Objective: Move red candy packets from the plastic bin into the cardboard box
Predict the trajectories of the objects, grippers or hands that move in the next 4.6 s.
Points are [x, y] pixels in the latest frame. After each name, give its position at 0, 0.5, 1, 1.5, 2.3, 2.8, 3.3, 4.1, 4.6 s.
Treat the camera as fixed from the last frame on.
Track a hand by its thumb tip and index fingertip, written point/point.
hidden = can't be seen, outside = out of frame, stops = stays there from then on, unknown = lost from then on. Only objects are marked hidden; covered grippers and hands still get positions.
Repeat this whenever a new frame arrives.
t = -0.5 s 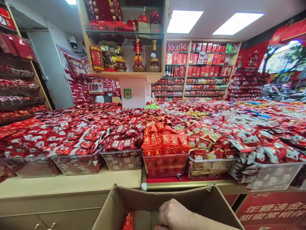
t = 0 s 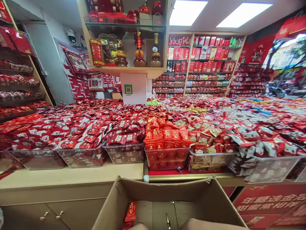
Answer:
red candy packet with gold characters: hidden hidden [169, 183] [166, 175] [160, 180] [178, 117] [174, 118] [168, 118] hidden
red candy packet with gold characters: hidden hidden [155, 193] [159, 198] [152, 193] [149, 187] [148, 188] [143, 184] [143, 184]

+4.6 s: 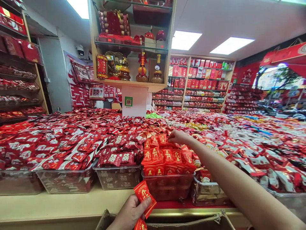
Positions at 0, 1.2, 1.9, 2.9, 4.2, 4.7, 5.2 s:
red candy packet with gold characters: [141, 226] outside outside outside outside hidden hidden
red candy packet with gold characters: [145, 197] [147, 200] [171, 169] [181, 155] [186, 156] stops
left hand: [151, 197]/[146, 208] [152, 204]/[146, 216] [154, 210]/[152, 210] [154, 207]/[152, 208] outside/[167, 228] outside outside
right hand: [168, 140]/[170, 141] [165, 149]/[165, 151] [174, 169]/[173, 163] [182, 153]/[183, 156] outside unknown

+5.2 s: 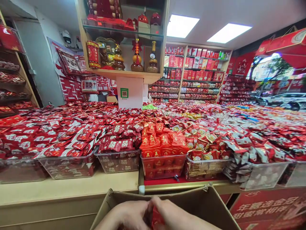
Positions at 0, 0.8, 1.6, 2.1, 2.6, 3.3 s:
red candy packet with gold characters: [157, 217] [164, 183] [177, 166] [179, 165] [178, 146] [166, 133]
red candy packet with gold characters: hidden [160, 195] [159, 134] [164, 134] [160, 127] [152, 128]
left hand: outside [165, 191]/[160, 175] [163, 140]/[162, 135] [167, 144]/[166, 133] [160, 132]/[157, 127] [151, 132]/[153, 132]
right hand: [157, 229]/[149, 215] [166, 176]/[163, 172] [182, 157]/[180, 154] [184, 158]/[182, 155] [181, 145]/[182, 140] [166, 130]/[165, 125]

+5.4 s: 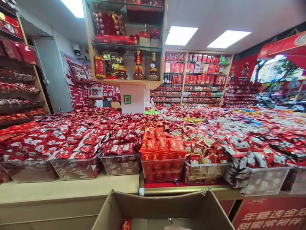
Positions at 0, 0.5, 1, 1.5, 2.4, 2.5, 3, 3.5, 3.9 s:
red candy packet with gold characters: hidden outside [157, 181] [155, 185] [143, 130] [145, 131] [146, 132] hidden hidden

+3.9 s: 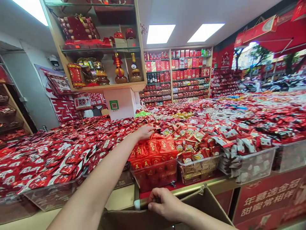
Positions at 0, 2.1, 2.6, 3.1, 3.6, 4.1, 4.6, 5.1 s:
red candy packet with gold characters: hidden hidden [146, 218] [145, 222] [147, 218] outside [145, 228] [146, 220]
right hand: [151, 208]/[150, 207] [150, 209]/[150, 213] [142, 223]/[143, 208] [143, 224]/[146, 218] [145, 213]/[147, 208] outside/[148, 224] [143, 214]/[155, 222] [148, 204]/[152, 213]

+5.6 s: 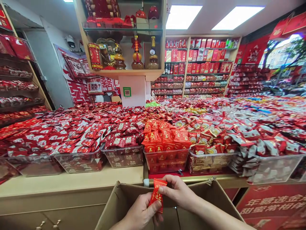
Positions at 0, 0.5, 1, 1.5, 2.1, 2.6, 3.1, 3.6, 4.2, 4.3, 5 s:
red candy packet with gold characters: [158, 194] [159, 199] [166, 192] [163, 186] [163, 184] [164, 183] [188, 167] [174, 191] [170, 188] [169, 190] [171, 184]
red candy packet with gold characters: hidden hidden hidden hidden [155, 123] [156, 116] [171, 148] [159, 180] [148, 113] [149, 114] [154, 124]
left hand: [162, 201]/[162, 208] [164, 212]/[164, 228] [147, 193]/[151, 198] [156, 114]/[155, 112] [158, 118]/[155, 120] [157, 109]/[155, 112] [170, 132]/[168, 135] [161, 166]/[159, 161] [154, 111]/[150, 112] [155, 112]/[152, 114] [153, 120]/[155, 118]
right hand: [158, 189]/[159, 190] [159, 199]/[158, 192] [167, 191]/[159, 183] [164, 191]/[158, 185] [166, 191]/[158, 184] [166, 191]/[159, 182] [176, 160]/[174, 154] [161, 186]/[166, 187] [156, 192]/[159, 194] [156, 195]/[158, 197] [161, 189]/[160, 191]

